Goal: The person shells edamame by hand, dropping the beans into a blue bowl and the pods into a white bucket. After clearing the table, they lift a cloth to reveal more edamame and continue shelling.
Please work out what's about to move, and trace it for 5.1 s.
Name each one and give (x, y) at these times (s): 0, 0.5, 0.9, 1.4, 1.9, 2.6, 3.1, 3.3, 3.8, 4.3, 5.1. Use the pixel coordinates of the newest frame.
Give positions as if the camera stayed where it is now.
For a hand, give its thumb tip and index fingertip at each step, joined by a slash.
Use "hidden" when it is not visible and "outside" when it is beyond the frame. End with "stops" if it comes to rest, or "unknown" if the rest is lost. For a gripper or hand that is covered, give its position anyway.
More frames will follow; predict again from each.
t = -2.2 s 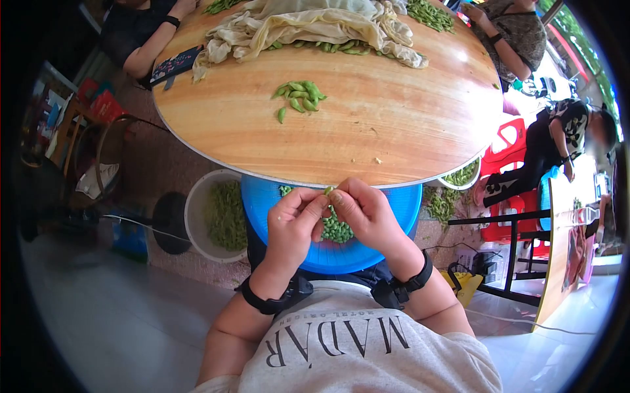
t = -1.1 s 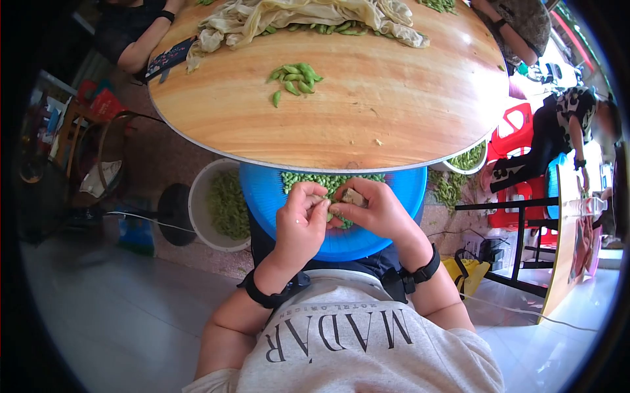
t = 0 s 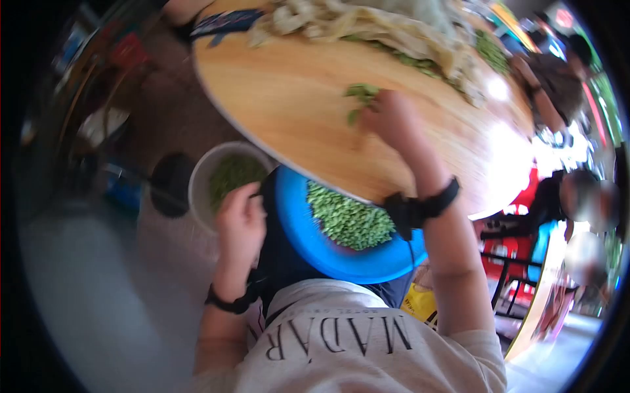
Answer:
green edamame pod: hidden (356, 219) (378, 243) (382, 242) (372, 252) (307, 209) hidden hidden hidden hidden hidden
green edamame pod: hidden hidden hidden hidden hidden hidden (394, 191) (408, 218) (373, 241) (380, 253) (384, 248)
left hand: (257, 201)/(257, 186) (353, 228)/(356, 209) (374, 250)/(374, 241) (382, 248)/(382, 243) (367, 243)/(370, 246) (299, 200)/(302, 206) (348, 209)/(345, 208) (353, 212)/(348, 208) (364, 250)/(369, 232) (376, 255)/(376, 247) (379, 238)/(379, 242)
right hand: (369, 113)/(379, 114) (369, 210)/(361, 221) (389, 235)/(377, 252) (392, 241)/(383, 252) (372, 265)/(383, 249) (390, 128)/(403, 125) (399, 198)/(402, 192) (412, 225)/(414, 218) (384, 235)/(377, 237) (391, 241)/(374, 251) (392, 257)/(401, 244)

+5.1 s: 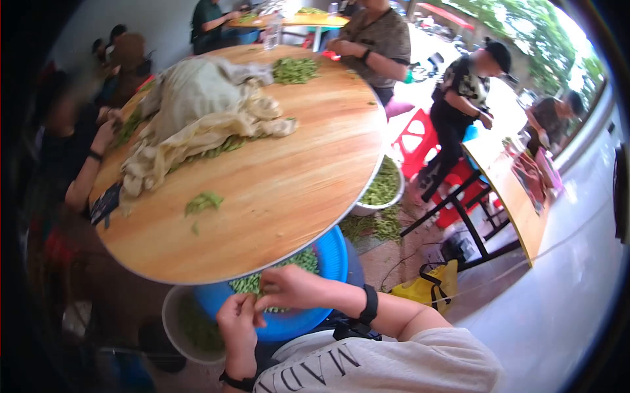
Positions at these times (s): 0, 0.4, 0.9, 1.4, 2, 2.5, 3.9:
green edamame pod: (258, 300) (235, 302) hidden hidden hidden hidden hidden
green edamame pod: hidden hidden hidden (217, 198) (236, 269) (246, 278) (271, 296)
left hand: (252, 295)/(256, 297) (232, 305)/(222, 297) (190, 306)/(186, 302) (212, 265)/(214, 255) (244, 280)/(236, 270) (251, 286)/(243, 279) (267, 299)/(272, 298)
right hand: (260, 303)/(268, 289) (240, 306)/(245, 304) (213, 202)/(226, 198) (213, 206)/(225, 197) (247, 250)/(250, 272) (247, 265)/(257, 280) (277, 293)/(273, 286)

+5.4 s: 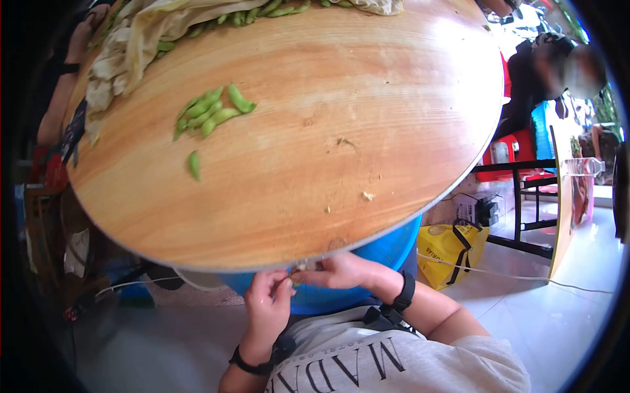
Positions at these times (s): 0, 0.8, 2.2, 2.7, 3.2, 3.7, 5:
green edamame pod: (239, 99) (239, 99) (319, 290) (309, 289) (299, 305) (255, 296) hidden
left hand: (286, 280)/(282, 269) (190, 290)/(180, 279) (324, 319)/(320, 299) (316, 317)/(313, 304) (282, 313)/(290, 312) (252, 309)/(249, 305) (196, 153)/(192, 138)
right hand: (297, 281)/(290, 268) (277, 220)/(288, 203) (334, 310)/(319, 318) (315, 307)/(310, 314) (301, 337)/(317, 311) (316, 307)/(314, 292) (508, 161)/(504, 166)

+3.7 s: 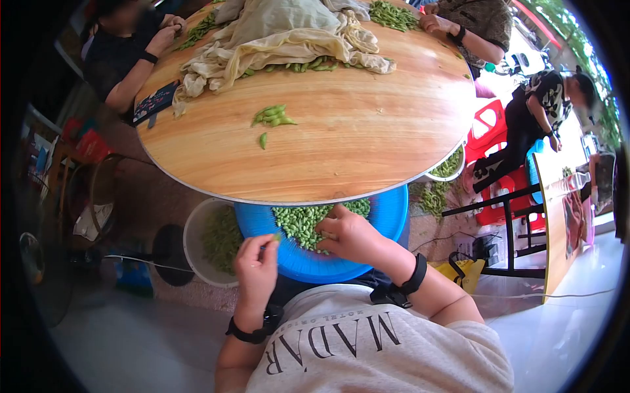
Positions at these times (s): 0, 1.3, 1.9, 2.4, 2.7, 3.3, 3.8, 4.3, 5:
green edamame pod: hidden hidden (285, 134) (345, 199) (316, 220) (304, 222) (312, 234) (305, 233) hidden
left hand: (274, 243)/(272, 240) (275, 127)/(273, 120) (285, 142)/(284, 135) (344, 214)/(344, 203) (315, 232)/(312, 217) (300, 228)/(303, 223) (303, 229)/(308, 235) (310, 233)/(307, 231) (285, 239)/(285, 233)
right hand: (321, 244)/(321, 232) (475, 172)/(474, 178) (421, 138)/(419, 122) (389, 192)/(375, 213) (325, 205)/(316, 229) (307, 220)/(308, 236) (321, 226)/(322, 227) (329, 232)/(328, 222) (328, 237)/(327, 230)

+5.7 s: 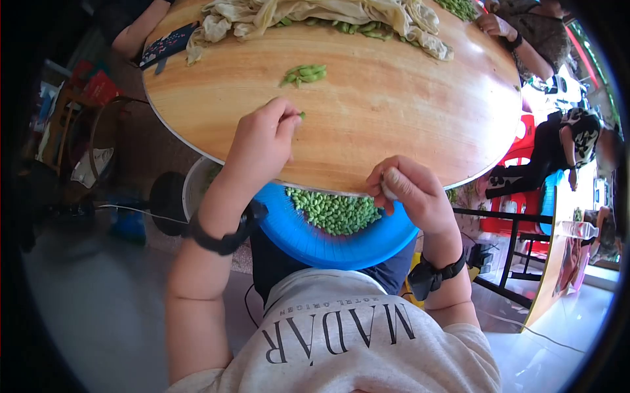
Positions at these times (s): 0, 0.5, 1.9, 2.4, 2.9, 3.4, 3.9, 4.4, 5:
short green edamame pod: (299, 116) (330, 229) (312, 238) hidden hidden hidden hidden hidden hidden
green edamame pod: hidden hidden hidden hidden hidden (323, 73) (360, 212) (368, 219) (353, 213)
left hand: (296, 121)/(299, 118) (332, 229)/(331, 224) (310, 234)/(310, 236) (328, 170)/(327, 148) (320, 170)/(319, 151) (215, 212)/(209, 197) (354, 224)/(356, 215) (361, 229)/(365, 219) (344, 215)/(350, 222)
right hand: (384, 171)/(372, 183) (339, 217)/(336, 234) (345, 248)/(343, 240) (375, 244)/(372, 236) (409, 184)/(408, 176) (327, 80)/(328, 76) (378, 209)/(380, 201) (381, 208)/(370, 229) (358, 220)/(357, 223)

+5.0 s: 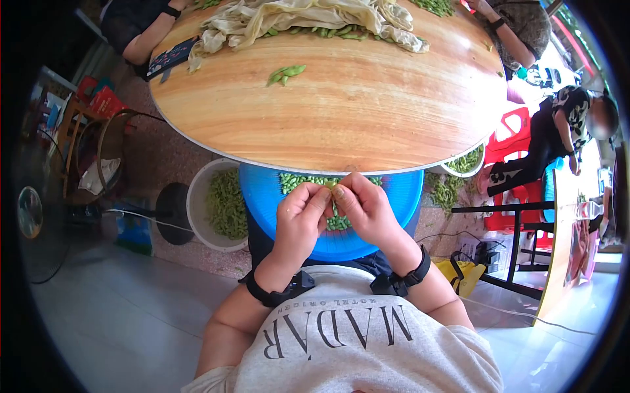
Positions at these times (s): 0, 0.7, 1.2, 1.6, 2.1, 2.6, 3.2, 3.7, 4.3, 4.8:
green edamame pod: (332, 187) (335, 209) (332, 212) (291, 212) hidden hidden hidden hidden hidden hidden
green edamame pod: hidden hidden hidden hidden (290, 71) (334, 171) (350, 193) (340, 192) (335, 215) (337, 210)
left hand: (324, 189)/(330, 196) (331, 212)/(336, 213) (326, 208)/(329, 213) (281, 208)/(289, 202) (227, 189)/(227, 177) (334, 190)/(332, 179) (344, 206)/(342, 195) (335, 193)/(337, 198) (327, 212)/(325, 211) (334, 207)/(331, 197)
right hand: (336, 192)/(337, 197) (345, 203)/(349, 195) (337, 211)/(337, 204) (346, 208)/(341, 202) (295, 74)/(295, 65) (340, 166)/(332, 165) (362, 180)/(353, 205) (349, 187)/(347, 201) (342, 213)/(343, 203) (338, 218)/(342, 213)

